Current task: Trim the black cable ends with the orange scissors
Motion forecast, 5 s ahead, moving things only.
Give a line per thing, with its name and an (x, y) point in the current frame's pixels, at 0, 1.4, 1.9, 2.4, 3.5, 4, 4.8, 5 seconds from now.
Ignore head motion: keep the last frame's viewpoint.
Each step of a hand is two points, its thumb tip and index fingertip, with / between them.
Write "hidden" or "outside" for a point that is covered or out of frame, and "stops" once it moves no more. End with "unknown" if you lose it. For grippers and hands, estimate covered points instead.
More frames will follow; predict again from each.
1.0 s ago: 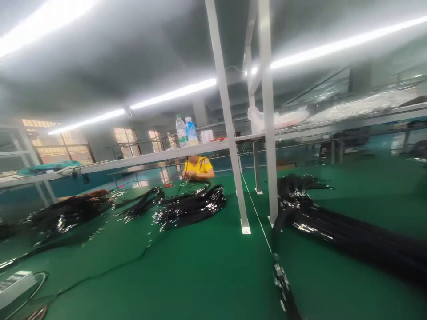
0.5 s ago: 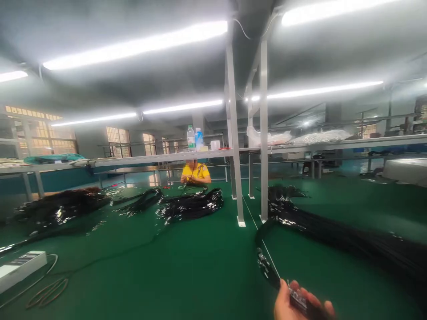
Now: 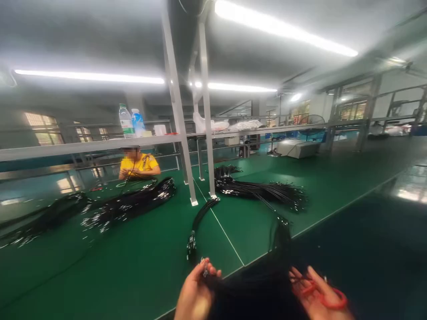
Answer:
orange-handled scissors: (322, 294) (268, 248) (270, 224) (273, 221) stops
taped bundle of black cables: (202, 269) hidden hidden (168, 270) (159, 249) (156, 253) (161, 250) (162, 250)
right hand: (298, 264)/(299, 263) (269, 246)/(262, 240) (268, 221)/(267, 216) (259, 266)/(256, 264) outside outside outside outside

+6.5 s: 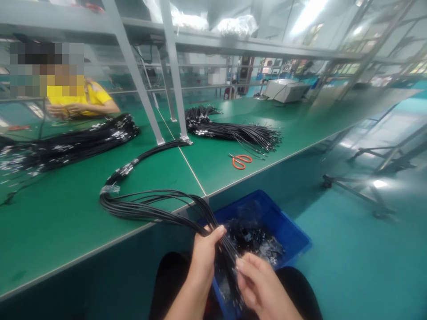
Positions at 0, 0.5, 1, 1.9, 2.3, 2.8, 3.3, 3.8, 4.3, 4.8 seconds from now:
taped bundle of black cables: (107, 195) (100, 193) (92, 191) (94, 188) (102, 190) (107, 195) (107, 192) (100, 192) (98, 192) (95, 192)
left hand: (224, 225)/(222, 228) (215, 219)/(213, 222) (209, 210)/(208, 212) (204, 204)/(204, 203) (207, 207)/(208, 206) (223, 232)/(221, 234) (224, 224)/(222, 233) (214, 210)/(215, 208) (214, 208)/(213, 218) (214, 207)/(211, 215)
right hand: (234, 258)/(245, 277) (232, 255)/(226, 266) (256, 271)/(261, 284) (245, 264)/(252, 291) (217, 260)/(225, 276) (222, 258)/(225, 273) (226, 250)/(227, 270) (242, 261)/(250, 294) (230, 258)/(233, 284) (239, 257)/(242, 278)

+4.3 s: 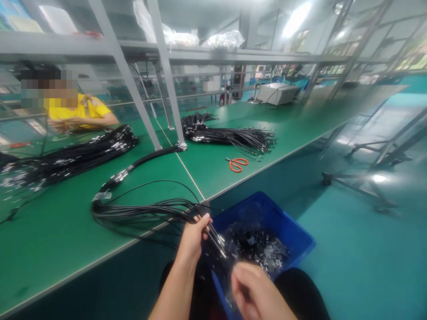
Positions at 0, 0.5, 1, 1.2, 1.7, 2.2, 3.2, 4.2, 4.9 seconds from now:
left hand: (213, 212)/(213, 222) (212, 210)/(210, 218) (213, 208)/(212, 215) (215, 206)/(213, 215) (224, 237)/(220, 241) (222, 231)/(217, 235) (220, 220)/(214, 226) (221, 226)/(214, 231) (218, 221)/(219, 219)
right hand: (230, 260)/(235, 287) (240, 259)/(244, 280) (248, 241)/(245, 254) (232, 254)/(235, 269) (231, 253)/(232, 274) (234, 267)/(245, 292) (243, 258)/(246, 275) (243, 251)/(247, 264) (241, 225)/(238, 217)

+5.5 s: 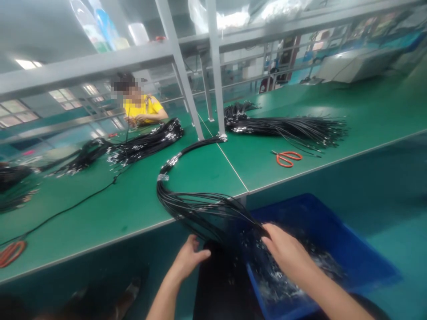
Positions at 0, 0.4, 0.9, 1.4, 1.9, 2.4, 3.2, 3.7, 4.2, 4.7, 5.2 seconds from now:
taped bundle of black cables: (162, 184) (166, 183) (171, 181) (169, 181) (166, 187) (177, 186) (180, 217) (168, 186) (169, 175) (174, 175) (177, 173)
left hand: (212, 250)/(207, 241) (249, 233)/(246, 238) (266, 227)/(260, 227) (272, 250)/(266, 256) (185, 208)/(188, 204) (161, 114)/(164, 121) (184, 173)/(188, 176) (197, 164)/(200, 161) (224, 202)/(225, 204) (241, 228)/(237, 225) (264, 236)/(258, 235)
right hand: (266, 235)/(259, 230) (267, 213)/(266, 206) (275, 267)/(277, 271) (285, 272)/(281, 267) (275, 264)/(273, 263) (251, 213)/(242, 224) unknown

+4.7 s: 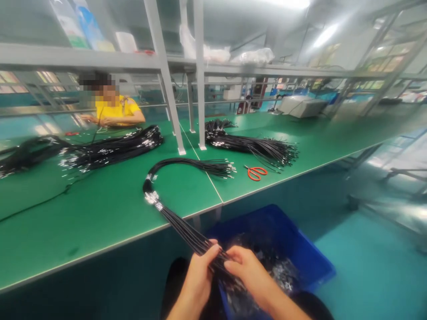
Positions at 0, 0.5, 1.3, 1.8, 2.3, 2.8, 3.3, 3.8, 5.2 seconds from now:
taped bundle of black cables: (148, 184) (152, 182) (154, 181) (154, 181) (153, 179) (151, 181) (154, 181) stops
left hand: (215, 240)/(211, 237) (236, 246)/(231, 246) (240, 257)/(237, 251) (241, 248)/(238, 255) (236, 236)/(231, 245) (233, 231)/(232, 230) (234, 230)/(237, 234) (241, 247)/(236, 249) (243, 242)/(240, 247)
right hand: (226, 264)/(222, 263) (242, 263)/(243, 267) (239, 272)/(243, 283) (250, 260)/(247, 288) (255, 276)/(257, 299) (249, 279)/(252, 303) (251, 271)/(253, 296) (256, 265)/(264, 286) (243, 276)/(247, 295)

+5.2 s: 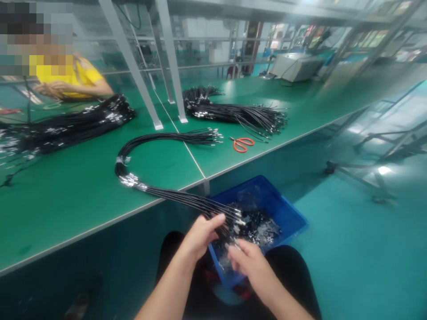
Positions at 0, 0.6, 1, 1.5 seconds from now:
left hand: (228, 216)/(225, 220) (231, 231)/(225, 234) (231, 228)/(227, 227) (228, 219)/(222, 222)
right hand: (228, 245)/(231, 260) (229, 242)/(236, 257) (228, 245)/(233, 260) (237, 257)/(239, 271)

